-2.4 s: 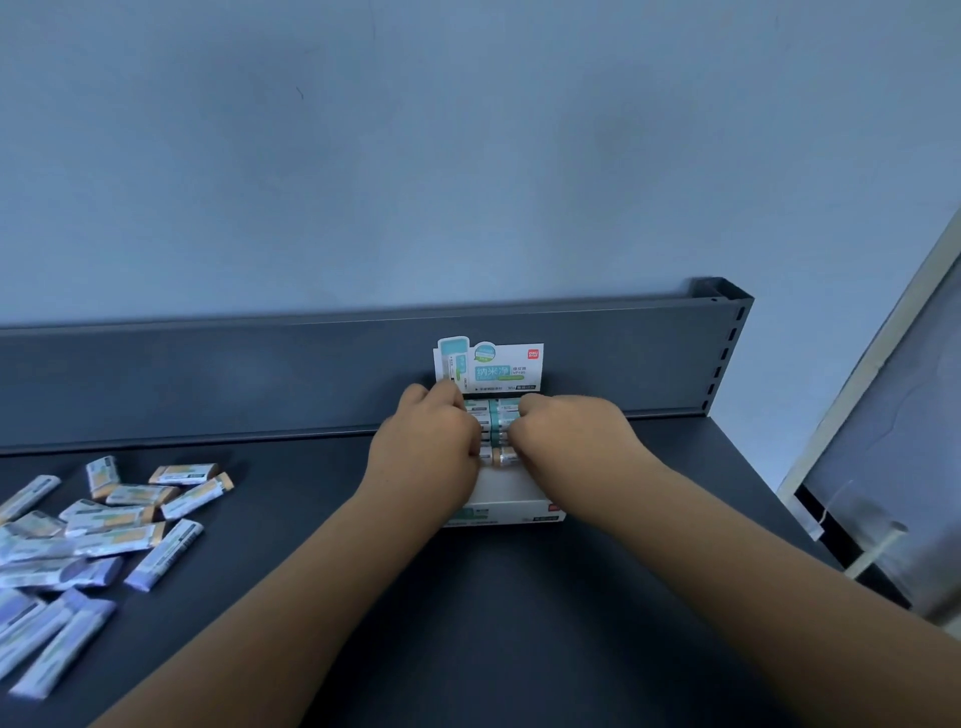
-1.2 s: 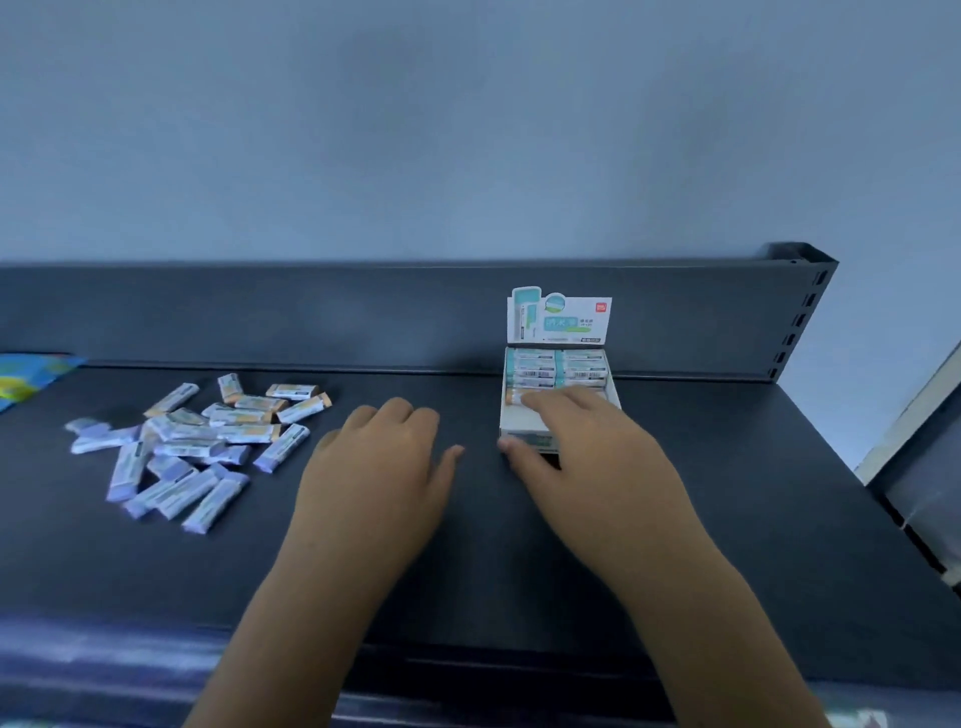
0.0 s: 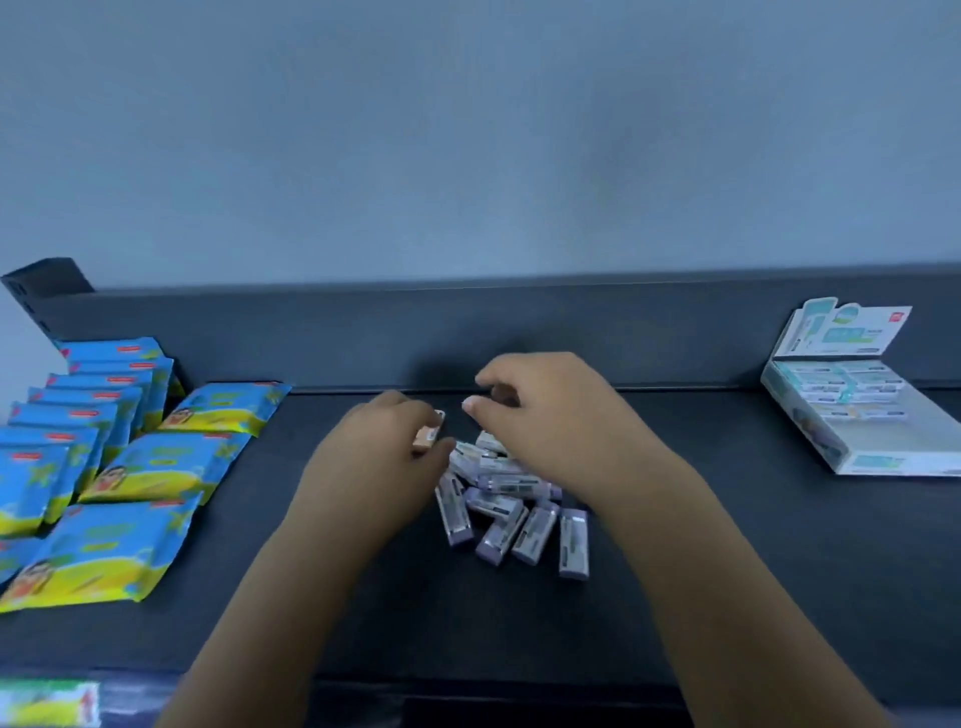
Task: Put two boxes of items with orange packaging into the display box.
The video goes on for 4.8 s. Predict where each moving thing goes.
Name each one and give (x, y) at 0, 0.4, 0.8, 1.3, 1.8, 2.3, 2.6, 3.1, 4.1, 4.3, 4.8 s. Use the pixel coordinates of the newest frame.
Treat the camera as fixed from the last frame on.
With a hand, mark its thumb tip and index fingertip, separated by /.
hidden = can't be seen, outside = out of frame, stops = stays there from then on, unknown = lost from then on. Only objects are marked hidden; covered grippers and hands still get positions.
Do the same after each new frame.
white eraser with orange end: (428, 431) (435, 418) (445, 396) (430, 383) (523, 368) (636, 412) (636, 411) (712, 390) (836, 400) (828, 409) (829, 405)
white eraser with orange end: hidden (466, 405) (461, 385) (456, 378) (598, 386) (719, 416) (715, 412) (813, 396) (943, 365) (939, 366) (923, 370)
left hand: (448, 440)/(438, 433) (442, 432)/(402, 430) (432, 403)/(405, 412) (417, 385)/(405, 392) (521, 378)/(527, 363) (642, 422)/(649, 399) (643, 415)/(656, 396) (721, 398)/(728, 383) (850, 393)/(835, 386) (851, 405)/(831, 400) (805, 433)/(825, 425)
right hand: (469, 397)/(484, 402) (470, 412)/(490, 412) (455, 369)/(458, 348) (465, 354)/(473, 351) (605, 407)/(616, 375) (730, 440)/(740, 405) (724, 432)/(734, 397) (822, 416)/(833, 383) (948, 381)/(960, 347) (943, 384)/(955, 350) (929, 389)/(937, 357)

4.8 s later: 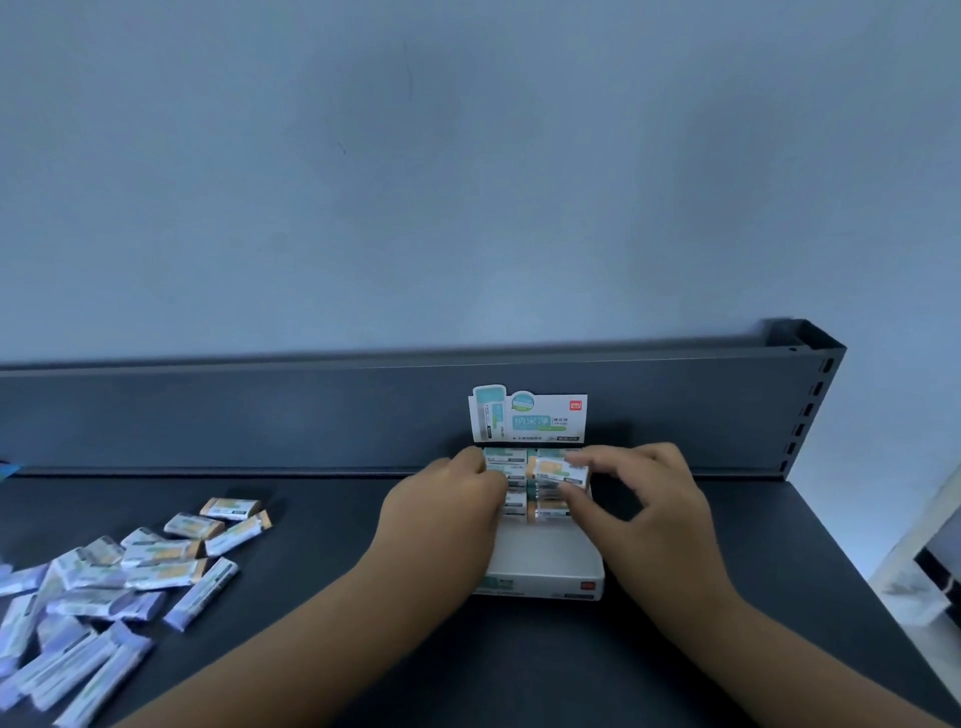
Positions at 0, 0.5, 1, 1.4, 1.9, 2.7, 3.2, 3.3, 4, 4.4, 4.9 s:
white eraser with orange end: (559, 471) (556, 496) (558, 500) (550, 501) stops
left hand: (476, 535)/(476, 530) (481, 515)/(493, 506) (476, 525)/(488, 503) (537, 520)/(499, 504) (512, 521)/(490, 476) (318, 613)/(334, 560) (300, 618)/(307, 574) (291, 623)/(300, 581) outside/(5, 541) (21, 549)/(70, 536) (29, 576)/(26, 570)
right hand: (567, 494)/(571, 457) (563, 511)/(564, 486) (566, 512)/(567, 502) (557, 488)/(550, 497) (549, 497)/(543, 457) (337, 613)/(376, 536) (306, 634)/(343, 553) (295, 643)/(333, 561) (69, 607)/(98, 565) (46, 548)/(63, 519) (96, 549)/(97, 561)

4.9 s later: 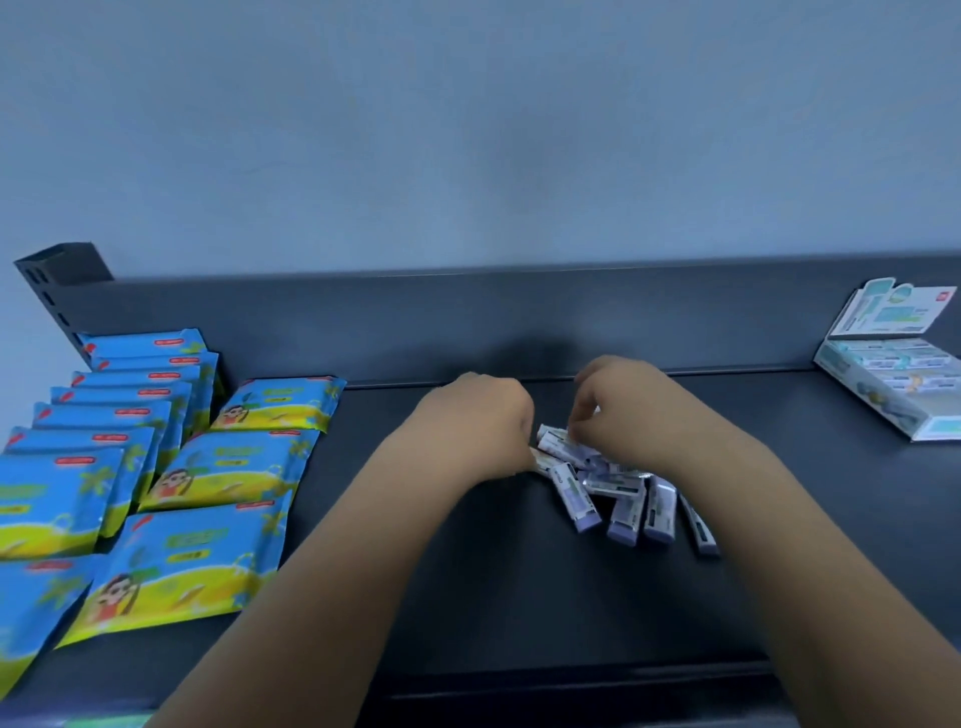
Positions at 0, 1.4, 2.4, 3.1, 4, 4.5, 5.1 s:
white eraser with orange end: hidden (494, 407) (838, 415) (901, 410) outside (955, 371) (902, 362)
white eraser with orange end: hidden (555, 395) (894, 411) (946, 392) outside outside outside
left hand: (525, 454)/(514, 450) (492, 415)/(498, 395) (840, 429)/(853, 409) (895, 420)/(914, 398) outside (957, 377)/(946, 363) (895, 373)/(900, 350)
right hand: (582, 427)/(578, 439) (547, 383)/(553, 380) (901, 430)/(903, 393) (956, 407)/(953, 373) outside outside outside

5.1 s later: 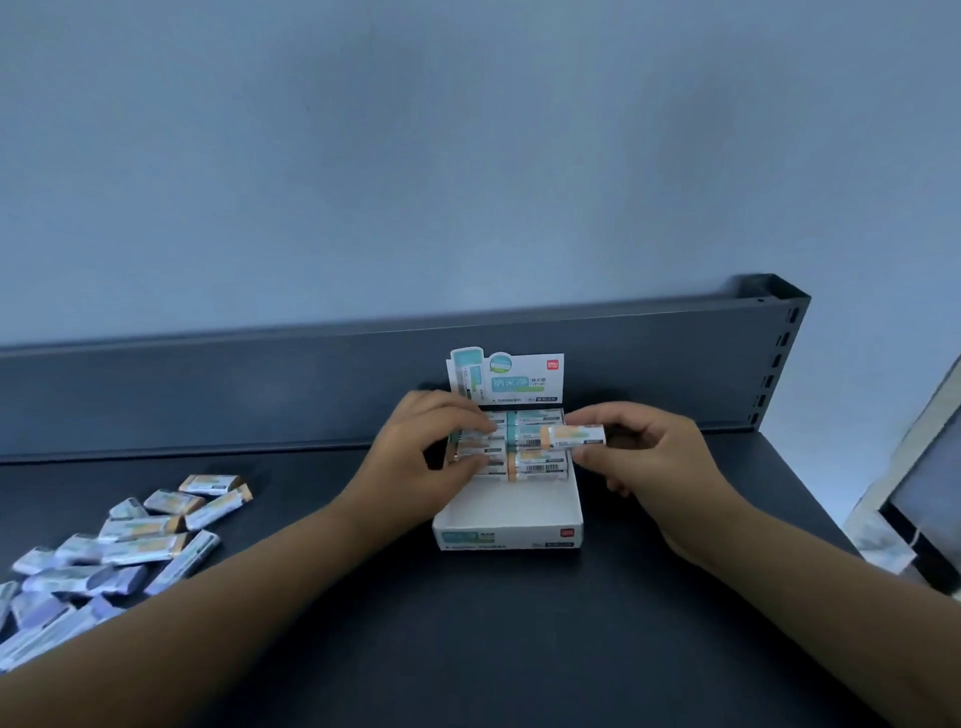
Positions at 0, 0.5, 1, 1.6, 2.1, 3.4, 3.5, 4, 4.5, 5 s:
white eraser with orange end: (572, 435) (566, 435) (551, 438) (535, 449) (532, 451) hidden hidden (535, 453) stops
left hand: (479, 458)/(487, 430) (477, 462)/(500, 452) (471, 461)/(498, 450) (477, 459)/(495, 445) (481, 457)/(493, 444) (391, 512)/(371, 491) (364, 532)/(336, 505) (317, 609)/(291, 530) (198, 622)/(192, 555) outside/(15, 544)
right hand: (578, 453)/(571, 423) (569, 453)/(565, 422) (553, 458)/(551, 425) (537, 468)/(531, 434) (529, 458)/(531, 447) (385, 561)/(405, 512) (386, 538)/(411, 492) (337, 571)/(376, 523) (163, 569)/(229, 511) (44, 559)/(49, 547)

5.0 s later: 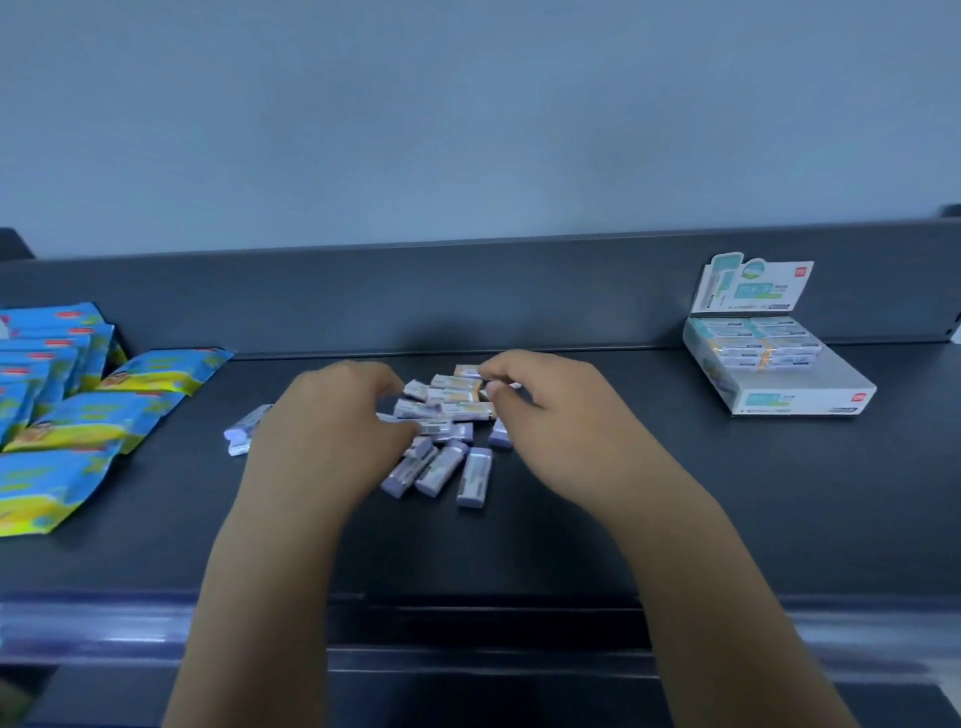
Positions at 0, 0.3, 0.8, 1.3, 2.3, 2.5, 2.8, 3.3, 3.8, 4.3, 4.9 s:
white eraser with orange end: (452, 396) hidden hidden hidden (359, 372) (361, 381) (381, 374) (479, 336) (589, 329) (679, 307) (807, 272)
white eraser with orange end: (467, 410) (467, 410) (477, 411) (488, 413) (440, 394) (438, 395) (459, 385) (558, 338) (666, 317) (756, 315) (884, 275)
left hand: (403, 423)/(404, 389) (387, 421)/(392, 396) (412, 395)/(458, 388) (459, 406)/(466, 389) (361, 389)/(364, 346) (367, 396)/(372, 361) (389, 390)/(395, 355) (480, 353)/(502, 315) (589, 346)/(611, 308) (676, 325)/(712, 294) (789, 296)/(843, 268)
right hand: (498, 380)/(475, 379) (478, 429)/(460, 424) (450, 437)/(461, 432) (485, 406)/(483, 386) (441, 412)/(435, 382) (443, 417)/(429, 388) (459, 411)/(450, 382) (557, 363)/(560, 326) (663, 341)/(668, 301) (744, 341)/(757, 298) (862, 306)/(879, 268)

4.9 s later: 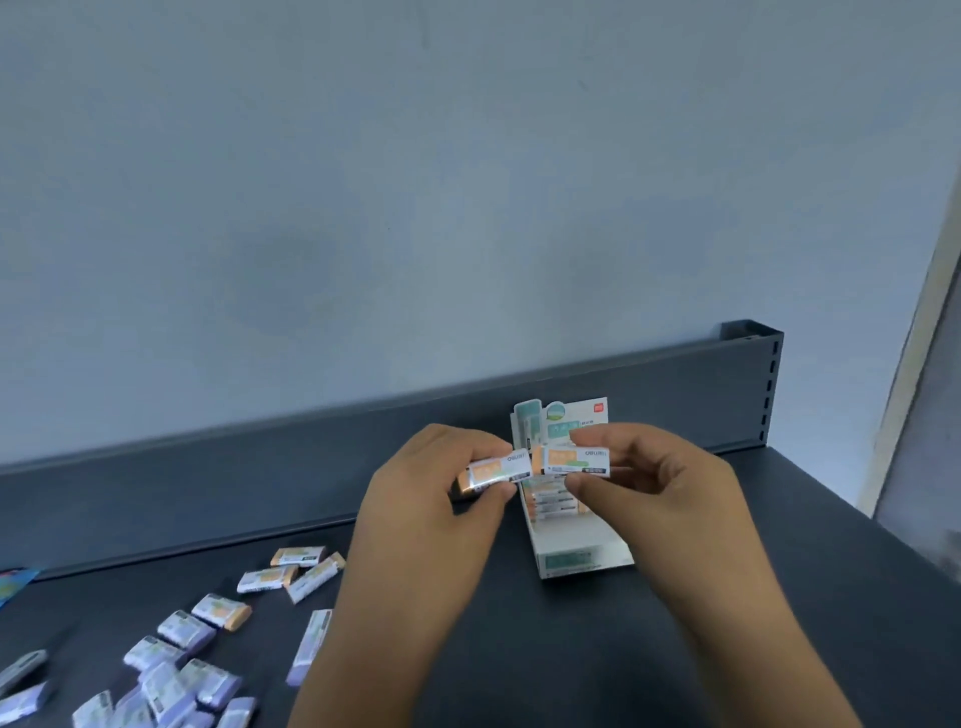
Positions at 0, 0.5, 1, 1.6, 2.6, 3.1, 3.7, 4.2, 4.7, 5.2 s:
white eraser with orange end: (495, 470) (549, 441) (575, 501) (572, 515) (575, 521) (557, 524) stops
white eraser with orange end: (572, 459) (610, 441) (610, 480) (609, 496) (597, 517) (603, 517) stops
left hand: (503, 485)/(524, 464) (556, 454)/(570, 435) (583, 498)/(579, 482) (566, 508)/(565, 501) (564, 506)/(560, 510) (550, 445)/(529, 456) (398, 516)/(384, 510) (322, 541)/(316, 529) (185, 583)/(194, 572) (179, 614)/(216, 624)
right hand: (574, 484)/(572, 450) (610, 455)/(604, 429) (612, 484)/(596, 464) (593, 494)/(580, 460) (614, 498)/(605, 482) (561, 462)/(545, 407) (419, 531)/(434, 467) (335, 573)/(339, 509) (241, 596)/(238, 574) (262, 590)/(265, 601)

